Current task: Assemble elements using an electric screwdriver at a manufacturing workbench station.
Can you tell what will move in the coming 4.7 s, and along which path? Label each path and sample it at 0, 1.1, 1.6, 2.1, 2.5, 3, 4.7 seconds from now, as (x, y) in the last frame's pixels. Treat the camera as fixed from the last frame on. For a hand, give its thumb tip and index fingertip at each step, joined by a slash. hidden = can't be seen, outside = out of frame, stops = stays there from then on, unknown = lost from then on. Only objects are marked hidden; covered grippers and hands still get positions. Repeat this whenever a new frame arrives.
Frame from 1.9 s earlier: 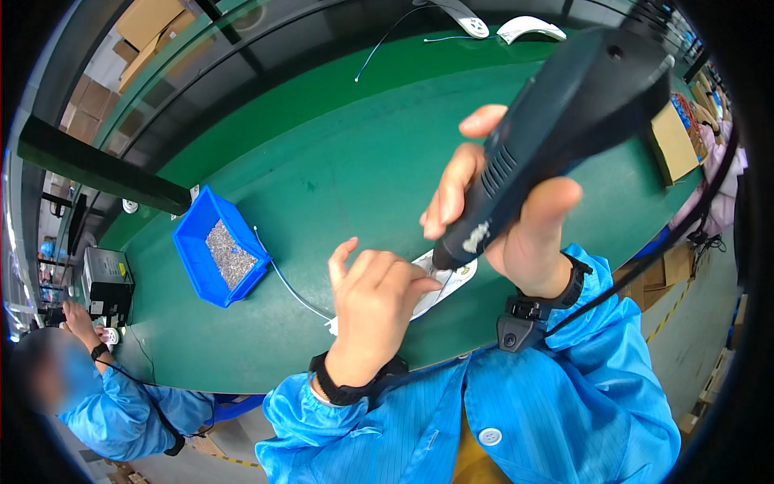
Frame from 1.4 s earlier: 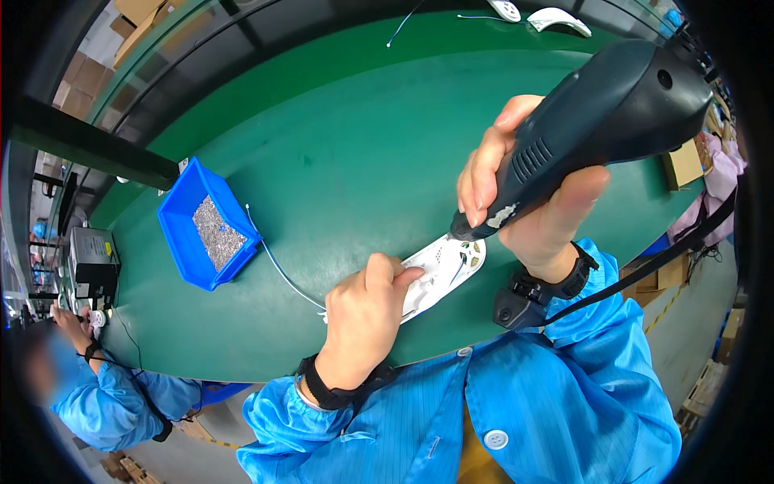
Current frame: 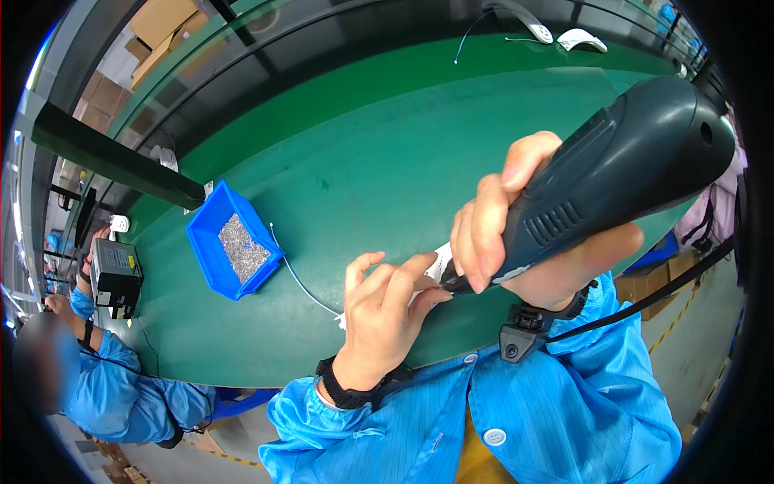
black electric screwdriver: (599, 181) (574, 205) (567, 233) (572, 251) (557, 223) (605, 245) (613, 216)
white curved housing with wire: (423, 278) (383, 303) (383, 303) (404, 289) (407, 284) (431, 273) (413, 277)
left hand: (444, 289)/(432, 259) (246, 252)/(243, 254) (242, 256)/(236, 260) (408, 303)/(412, 294) (421, 300)/(420, 294) (444, 301)/(440, 295) (474, 307)/(471, 278)
right hand: (662, 247)/(516, 169) (593, 273)/(474, 199) (554, 313)/(460, 222) (553, 307)/(461, 226) (548, 295)/(458, 212) (630, 321)/(538, 225) (670, 227)/(583, 162)

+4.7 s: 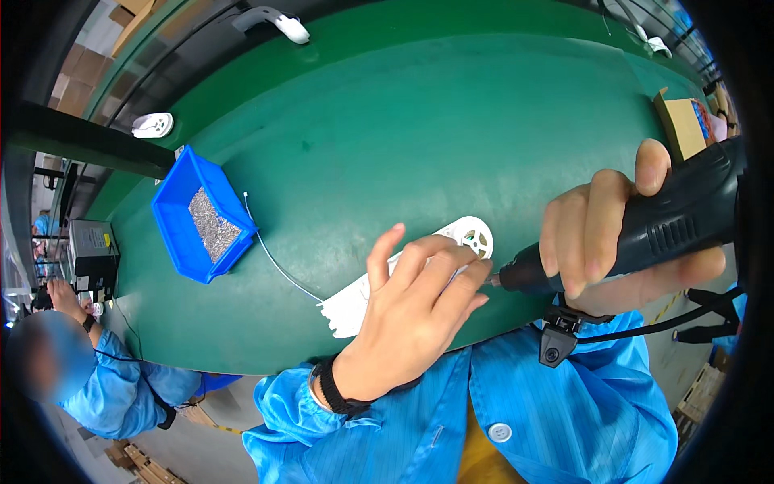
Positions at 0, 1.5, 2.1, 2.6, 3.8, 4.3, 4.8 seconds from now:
black electric screwdriver: (647, 224) (630, 239) (615, 234) (638, 258) stops
white curved housing with wire: (405, 269) (437, 277) (424, 277) (391, 317) outside stops
white curved housing with wire: (278, 21) (278, 21) (278, 21) (278, 21) outside outside (368, 285)
left hand: (473, 301)/(474, 271) (446, 296)/(424, 236) (444, 299)/(423, 239) (384, 269)/(346, 205) (230, 216)/(226, 220) (230, 216)/(225, 213) (227, 211)/(223, 209)
right hand: (718, 270)/(646, 165) (654, 327)/(583, 204) (621, 319)/(536, 213) (506, 285)/(438, 246) outside (423, 30)/(415, 4) (443, 280)/(417, 253)

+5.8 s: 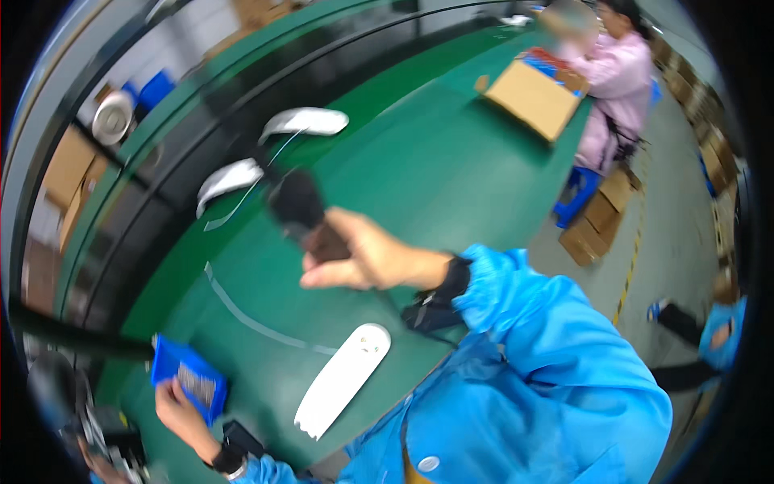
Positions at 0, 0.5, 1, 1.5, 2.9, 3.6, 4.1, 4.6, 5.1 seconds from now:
black electric screwdriver: (308, 218) (359, 196) (440, 271) (429, 282) (370, 247) (404, 284) (395, 290) (380, 295) (393, 307)
white curved housing with wire: (343, 379) (343, 379) (340, 372) (337, 372) (351, 373) (335, 364) (330, 383) stops
left hand: (174, 381)/(174, 386) (320, 379)/(313, 377) (346, 379)/(344, 369) (353, 371)/(350, 367) (336, 369)/(325, 376) (363, 366)/(348, 365) (320, 381)/(268, 349) (206, 381)/(204, 382) (315, 402)/(308, 395)
right hand: (303, 286)/(305, 244) (333, 263)/(301, 239) (450, 368)/(295, 334) (434, 373)/(297, 332) (351, 321)/(306, 277) (427, 350)/(311, 317) (424, 361)/(311, 323) (390, 362)/(312, 319) (410, 374)/(322, 338)

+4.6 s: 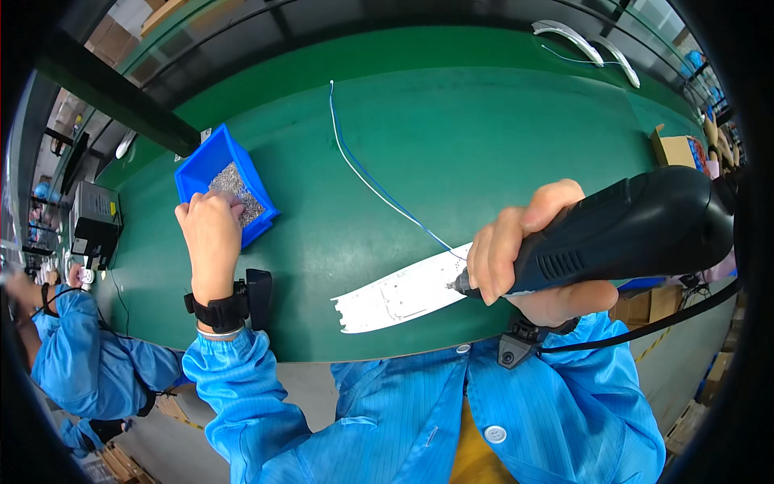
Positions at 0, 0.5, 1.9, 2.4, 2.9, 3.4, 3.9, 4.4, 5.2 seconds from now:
black electric screwdriver: (605, 236) (597, 255) (633, 258) (637, 251) (623, 259) (620, 267) (588, 330) (544, 290) (509, 245)
white curved housing with wire: (409, 293) (409, 293) (449, 272) (462, 276) (460, 273) (448, 280) (385, 303) (395, 180) (541, 19)
left hand: (239, 208)/(235, 208) (382, 303)/(385, 292) (451, 298)/(447, 291) (413, 273)/(413, 269) (416, 270)/(405, 272) (416, 270)/(405, 274) (487, 281)/(476, 267) (447, 288)/(441, 285) (397, 267)/(405, 266)
right hand: (614, 314)/(525, 210) (592, 337)/(507, 240) (635, 355)/(556, 253) (642, 328)/(587, 228) (617, 334)/(559, 249) (607, 340)/(561, 245) (498, 336)/(483, 291) (461, 195)/(433, 145) (285, 45)/(279, 16)

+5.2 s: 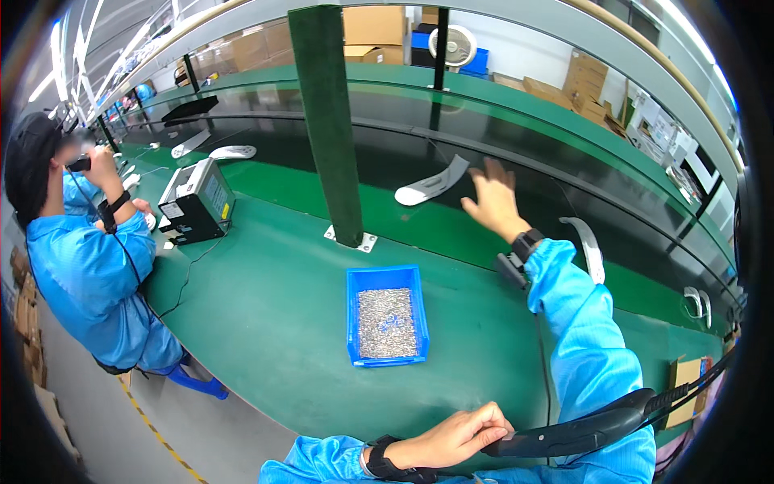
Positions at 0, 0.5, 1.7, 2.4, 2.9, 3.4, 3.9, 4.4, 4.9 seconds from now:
black electric screwdriver: (574, 433) (571, 437) (570, 437) (615, 402) (622, 386) (635, 432) (633, 430) (642, 390) (633, 387)
white curved housing with wire: (434, 185) (467, 176) (541, 230) (528, 429) (535, 422) (524, 418) (523, 420) (511, 427) (511, 427)
left hand: (503, 429)/(501, 429) (505, 433)/(501, 431) (514, 445)/(505, 446) (496, 416)/(500, 414) (520, 444)/(525, 439) (514, 447)/(516, 442) (509, 441)/(517, 430) (381, 329)/(375, 325) (384, 314)/(377, 314)
right hand: (467, 201)/(475, 173) (448, 204)/(449, 195) (529, 243)/(555, 216) (550, 455)/(546, 381) (610, 418)/(602, 366) (620, 467)/(600, 416) (627, 457)/(599, 406) (654, 415)/(626, 371) (642, 411)/(612, 368)

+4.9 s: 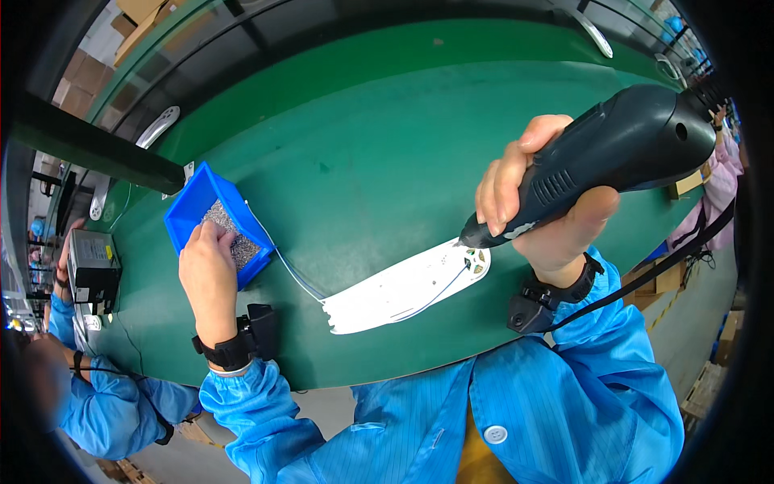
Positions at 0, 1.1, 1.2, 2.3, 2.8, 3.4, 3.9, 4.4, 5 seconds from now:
black electric screwdriver: (593, 157) (586, 154) (586, 155) (620, 215) (611, 229) (585, 221) (582, 234) (577, 245) (627, 257)
white curved housing with wire: (405, 288) (421, 278) (421, 278) (427, 272) (422, 274) (405, 286) (409, 284) (406, 284) (440, 283)
left hand: (223, 233)/(217, 239) (399, 266)/(392, 263) (399, 267)/(392, 263) (434, 288)/(428, 282) (434, 289)/(425, 284) (388, 264)/(373, 266) (395, 264)/(377, 266) (388, 267)/(382, 266) (447, 303)/(440, 295)
right hand: (634, 210)/(519, 135) (613, 211)/(504, 132) (612, 212)/(504, 130) (682, 292)/(569, 162) (657, 335)/(543, 208) (602, 318)/(480, 196) (588, 329)/(482, 214) (564, 341)/(478, 223) (663, 339)/(601, 256)

